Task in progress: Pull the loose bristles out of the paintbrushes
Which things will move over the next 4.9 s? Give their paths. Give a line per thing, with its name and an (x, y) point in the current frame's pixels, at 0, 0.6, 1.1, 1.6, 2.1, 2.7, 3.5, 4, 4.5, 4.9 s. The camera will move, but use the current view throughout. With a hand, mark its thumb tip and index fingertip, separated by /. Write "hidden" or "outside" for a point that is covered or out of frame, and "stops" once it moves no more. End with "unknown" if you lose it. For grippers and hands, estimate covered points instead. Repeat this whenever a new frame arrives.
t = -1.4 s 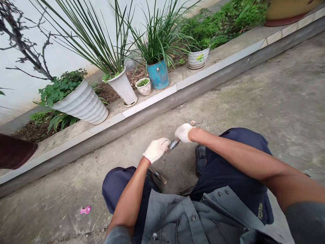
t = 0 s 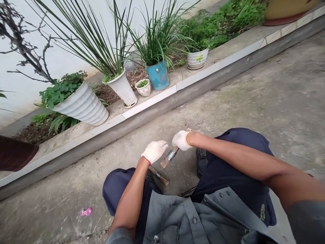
wooden stick with thick silver wire coil: (174, 151) (162, 118) (167, 124) (160, 118) (167, 119) (163, 117) (167, 133) (163, 109) (167, 133) (161, 119)
wooden stick with thin wire band: (158, 175) (153, 173) (150, 168) (150, 168) (152, 165) stops
left hand: (167, 145)/(167, 151) (164, 128)/(162, 136) (160, 128)/(160, 132) (159, 123)/(158, 129) (160, 127)/(160, 130) (159, 124)/(159, 127) (158, 130)/(157, 133) (160, 125)/(161, 128) (156, 130)/(154, 134) (158, 124)/(159, 129)
right hand: (183, 151)/(182, 150) (166, 121)/(168, 120) (172, 123)/(173, 123) (164, 117)/(166, 117) (172, 120)/(172, 118) (164, 123)/(168, 123) (174, 136)/(175, 134) (165, 114)/(168, 113) (174, 133)/(173, 131) (164, 125)/(167, 124)

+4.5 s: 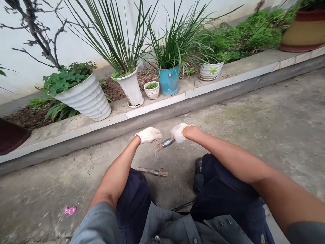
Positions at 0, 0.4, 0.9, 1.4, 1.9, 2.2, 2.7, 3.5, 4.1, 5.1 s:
wooden stick with thick silver wire coil: (172, 141) (169, 126) (175, 134) (174, 137) (175, 126) (177, 145) (175, 119) (173, 126) (177, 136) (178, 129)
left hand: (162, 137)/(158, 140) (165, 131)/(164, 136) (165, 137)/(163, 141) (169, 136)/(164, 140) (168, 136)/(168, 141) (168, 141)/(166, 145) (168, 135)/(169, 139) (168, 131)/(167, 136) (166, 137)/(164, 143) (169, 138)/(167, 143)
right hand: (179, 142)/(177, 140) (170, 133)/(174, 133) (182, 136)/(180, 134) (179, 146)/(181, 143) (180, 129)/(180, 128) (186, 150)/(185, 147) (176, 125)/(180, 124) (175, 135)/(177, 133) (185, 139)/(182, 136) (185, 131)/(183, 130)

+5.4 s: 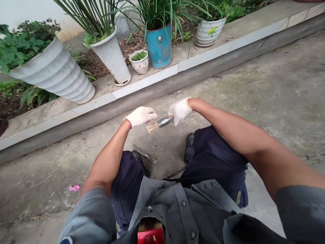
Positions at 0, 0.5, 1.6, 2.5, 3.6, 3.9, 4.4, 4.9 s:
wooden stick with thick silver wire coil: (169, 119) (165, 96) (162, 94) (166, 110) (167, 113) (164, 95) (166, 107) (166, 106)
left hand: (156, 116)/(154, 120) (156, 112)/(156, 117) (157, 107)/(158, 112) (154, 112)/(153, 116) (155, 112)/(153, 117) (158, 111)/(158, 116) (156, 116)/(152, 121) (158, 112)/(156, 116)
right hand: (175, 124)/(174, 121) (169, 102)/(171, 100) (165, 104)/(167, 103) (170, 116)/(171, 114) (173, 117)/(173, 115) (167, 104)/(170, 101) (171, 107)/(172, 106) (169, 114)/(170, 112)

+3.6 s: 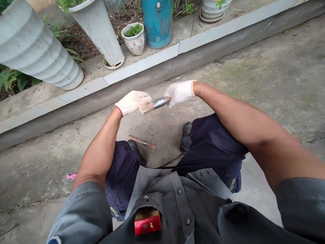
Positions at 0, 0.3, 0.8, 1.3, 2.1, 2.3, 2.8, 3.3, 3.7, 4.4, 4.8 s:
wooden stick with thick silver wire coil: (164, 101) (161, 81) (164, 94) (163, 94) (166, 108) (168, 103) (168, 87) (167, 106) (163, 69) (165, 105) (164, 68)
wooden stick with thin wire band: (142, 142) (143, 142) (143, 143) (143, 143) (145, 141) (145, 141) (146, 140) (145, 140) (146, 136) (142, 142) (143, 140)
left hand: (151, 101)/(149, 105) (154, 99)/(155, 104) (152, 104)/(148, 110) (154, 100)/(153, 105) (154, 108)/(152, 113) (157, 104)/(156, 108) (156, 103)/(156, 108) (153, 104)/(151, 110) (154, 93)/(155, 99) (151, 100)/(150, 105) (154, 99)/(154, 104)
right hand: (171, 106)/(171, 104) (165, 91)/(168, 88) (169, 94)/(170, 94) (166, 102)/(167, 100) (172, 107)/(173, 105) (172, 106)/(173, 104) (174, 91)/(175, 89) (177, 107)/(177, 106) (164, 83)/(163, 82) (174, 109)/(173, 107) (166, 85)/(165, 83)

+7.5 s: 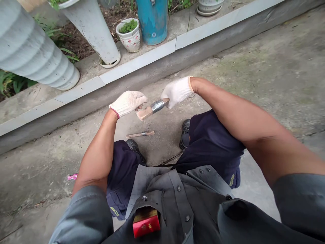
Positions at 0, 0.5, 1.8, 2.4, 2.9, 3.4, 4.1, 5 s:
wooden stick with thick silver wire coil: (161, 104) (164, 83) (164, 99) (156, 79) (162, 96) (161, 102) (163, 98) (164, 97)
left hand: (146, 100)/(143, 106) (152, 105)/(148, 113) (150, 109)/(147, 114) (153, 99)/(153, 106) (150, 110)/(149, 114) (152, 106)/(150, 109) (148, 109)/(148, 113) (148, 107)/(147, 113)
right hand: (169, 108)/(170, 105) (169, 88)/(170, 86) (166, 101)/(168, 99) (157, 91)/(160, 88) (165, 99)/(167, 97) (167, 108)/(168, 104) (170, 101)/(169, 98) (169, 99)/(170, 97)

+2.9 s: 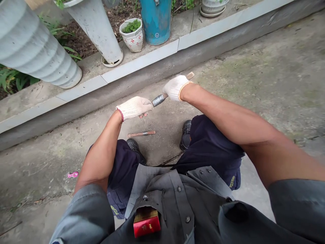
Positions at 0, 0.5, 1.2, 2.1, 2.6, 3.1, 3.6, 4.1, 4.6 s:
wooden stick with thick silver wire coil: (164, 96) (163, 102) (165, 98) (166, 97) (161, 95) (167, 99) (164, 105) (162, 84) (164, 104)
wooden stick with thin wire band: (142, 134) (142, 134) (143, 137) (142, 137) (142, 138) (142, 139) (142, 141) stops
left hand: (152, 109)/(151, 113) (154, 106)/(152, 109) (151, 108)/(150, 113) (150, 106)/(149, 112) (151, 102)/(151, 107) (151, 109)/(148, 115) (149, 103)/(149, 108) (153, 106)/(153, 111) (154, 112)/(150, 118)
right hand: (167, 99)/(169, 97) (169, 108)/(170, 104) (172, 101)/(171, 99) (171, 99)/(172, 97) (167, 102)/(169, 99) (175, 98)/(174, 97) (174, 109)/(175, 106) (167, 91)/(167, 87) (170, 103)/(170, 103)

